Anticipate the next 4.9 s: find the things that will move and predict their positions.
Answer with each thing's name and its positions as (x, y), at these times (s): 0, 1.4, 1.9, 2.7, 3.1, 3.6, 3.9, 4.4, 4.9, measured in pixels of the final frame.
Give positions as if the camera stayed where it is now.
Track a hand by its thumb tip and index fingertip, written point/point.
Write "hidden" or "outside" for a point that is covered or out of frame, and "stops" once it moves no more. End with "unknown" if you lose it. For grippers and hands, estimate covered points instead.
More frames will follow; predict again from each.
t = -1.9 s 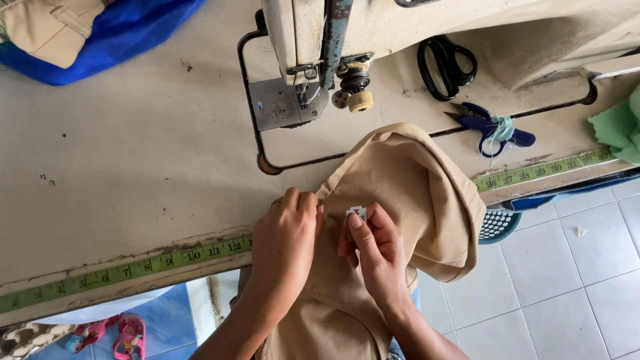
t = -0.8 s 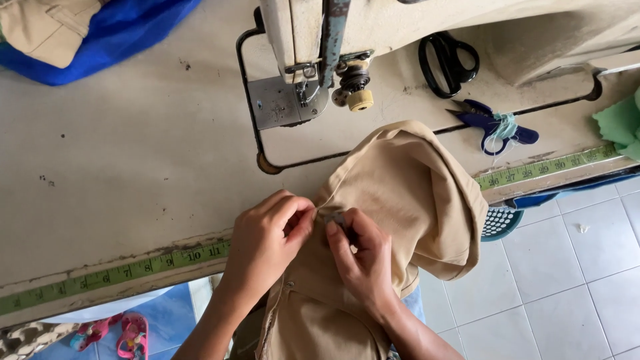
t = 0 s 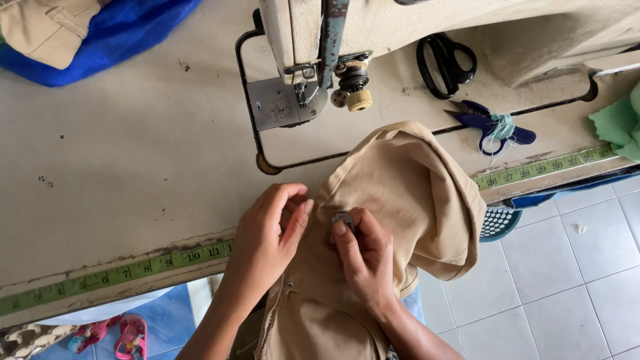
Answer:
khaki trousers: (375, 200) (376, 213) (374, 214) (376, 220) (378, 225) (383, 231) stops
small metal razor blade: (342, 219) (327, 222) (332, 220) (327, 226) (326, 232) (331, 237) (329, 237) (331, 241) (326, 239)
left hand: (311, 208)/(307, 197) (315, 206)/(316, 220) (314, 212)/(312, 212) (301, 229)/(298, 227) (304, 234)/(303, 234) (314, 242)/(306, 247) (314, 244)/(307, 247) (308, 242)/(300, 249) (308, 244)/(303, 250)
right hand: (340, 223)/(341, 240) (323, 228)/(329, 247) (328, 225)/(330, 240) (323, 231)/(325, 243) (323, 234)/(325, 248) (329, 240)/(333, 255) (327, 239)/(332, 253) (327, 244)/(331, 256) (322, 241)/(328, 255)

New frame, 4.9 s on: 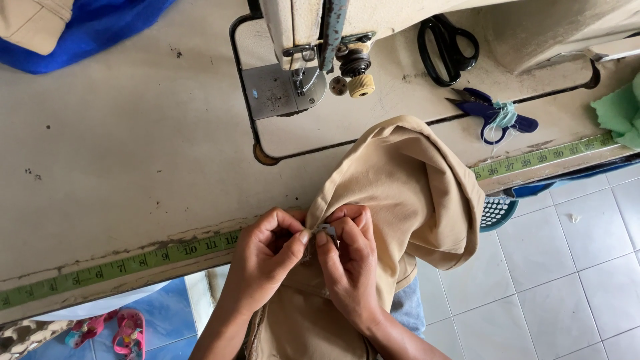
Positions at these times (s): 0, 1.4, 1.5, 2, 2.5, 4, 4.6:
khaki trousers: (382, 225) (380, 229) (380, 230) (382, 231) (335, 266) (326, 262) (362, 300)
small metal razor blade: (326, 231) (326, 223) (322, 225) (329, 223) (353, 218) (440, 203) (486, 192)
left hand: (308, 236)/(302, 243) (304, 231)/(302, 231) (304, 233)/(304, 232) (303, 233)/(302, 234) (289, 211)/(288, 215) (256, 359)/(273, 337) (317, 308)/(331, 278)
right hand: (323, 233)/(328, 247) (323, 228)/(324, 240) (315, 231)/(320, 245) (327, 226)/(329, 243) (347, 224)/(342, 231) (434, 210)/(431, 194) (484, 197)/(472, 191)

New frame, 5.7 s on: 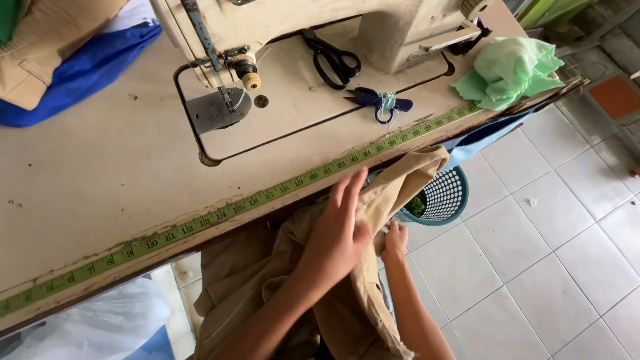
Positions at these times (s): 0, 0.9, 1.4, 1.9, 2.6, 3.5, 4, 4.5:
khaki trousers: (335, 295) (281, 287) (317, 265) (201, 285) (206, 242) (235, 238) (211, 251) (237, 265)
small metal razor blade: hidden hidden hidden hidden (239, 206) (245, 254) (249, 284) (279, 283)
left hand: (372, 225)/(361, 178) outside/(195, 333) (371, 356)/(379, 356) (152, 331)/(168, 325) (102, 205)/(80, 182) (29, 223)/(23, 219) unknown
right hand: (393, 220)/(389, 224) (420, 199)/(411, 204) (288, 147)/(271, 119) (172, 244)/(164, 235) (243, 207)/(244, 209) (220, 318)/(231, 311) (251, 287)/(250, 287) (281, 285)/(283, 294)

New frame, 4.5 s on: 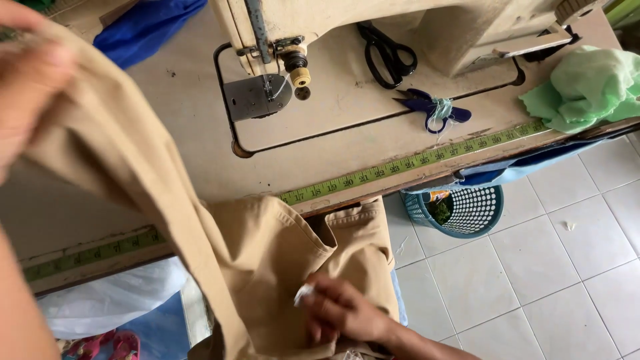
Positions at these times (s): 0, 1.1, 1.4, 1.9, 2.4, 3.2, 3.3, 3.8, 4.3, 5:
khaki trousers: (265, 275) (288, 242) (275, 240) (241, 238) (241, 222) (238, 242) (236, 237) (243, 203) (260, 212) (266, 226)
small metal razor blade: (303, 293) (286, 178) (304, 179) hidden hidden (239, 193) (246, 194) (262, 180) (248, 165) (248, 157)
left hand: (64, 50)/(57, 23) (255, 186)/(261, 169) (261, 195)/(267, 190) (192, 174)/(205, 157) (201, 189)/(211, 176) (211, 211)/(225, 191) (206, 204)/(217, 178) (222, 176)/(222, 145) (241, 190)/(236, 147) (243, 193)/(232, 143)
right hand: (306, 297)/(305, 306) (285, 187)/(287, 196) (304, 181)/(305, 187) (256, 245)/(260, 239) (246, 246)/(252, 264) (237, 202)/(247, 211) (244, 204)/(250, 211) (257, 180)/(249, 186) (249, 175)/(258, 180) (246, 165)/(258, 178)

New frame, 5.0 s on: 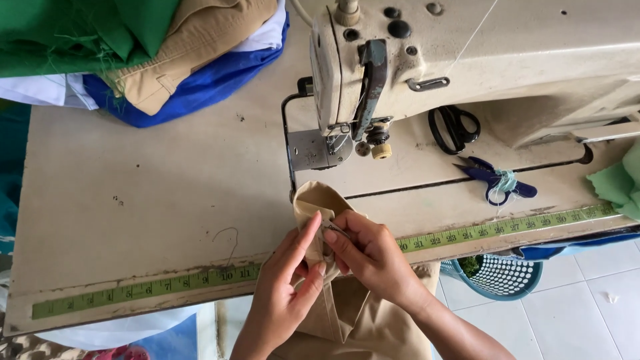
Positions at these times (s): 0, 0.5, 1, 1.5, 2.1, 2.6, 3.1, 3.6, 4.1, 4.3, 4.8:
khaki trousers: (345, 305) (348, 308) (348, 307) (348, 311) (334, 308) (332, 306) (335, 309) (316, 312) (311, 311) (306, 309) (295, 309)
small metal razor blade: (329, 226) (329, 229) (334, 236) (332, 254) (320, 228) (319, 234) (317, 243) (312, 233) (301, 257) (294, 241) (278, 251)
left hand: (323, 265)/(321, 215) (325, 266)/(320, 214) (329, 270)/(326, 217) (323, 273)/(328, 218) (304, 258)/(300, 220) (313, 261)/(314, 219) (311, 265)/(304, 217) (287, 268)/(287, 258) (284, 243)/(278, 254) (269, 250)/(268, 256) (268, 253)/(266, 264)
right hand: (327, 235)/(336, 249) (328, 238)/(337, 253) (333, 246)/(349, 255) (331, 262)/(348, 266) (321, 237)/(328, 247) (317, 243)/(329, 257) (317, 255)/(335, 263) (315, 240)/(306, 239) (298, 263)/(294, 261) (295, 247)/(299, 251) (280, 257)/(283, 257)

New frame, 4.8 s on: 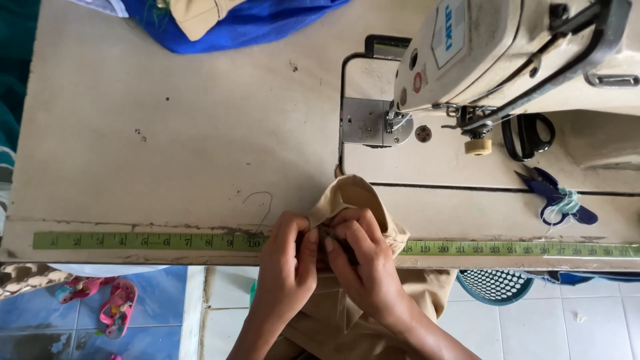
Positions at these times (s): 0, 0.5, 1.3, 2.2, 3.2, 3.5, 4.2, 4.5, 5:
khaki trousers: (340, 300) (346, 306) (347, 305) (398, 336) (397, 334) (398, 332) (387, 326) stops
small metal razor blade: (328, 232) (327, 237) (326, 232) (382, 245) (382, 246) (382, 257) (377, 234) (380, 238) (386, 240)
left hand: (314, 232)/(309, 243) (315, 237)/(310, 250) (311, 232)/(312, 239) (367, 276)/(394, 227) (371, 285)/(387, 208) (379, 286)/(400, 214) (361, 276)/(377, 219) (367, 280)/(387, 217) (366, 287)/(384, 214)
right hand: (331, 239)/(332, 239) (331, 244)/(332, 244) (333, 245)/(340, 248) (379, 258)/(378, 275) (377, 260)/(393, 279) (379, 274)/(396, 286) (370, 243)/(381, 263) (375, 251)/(381, 265) (379, 253)/(393, 272)

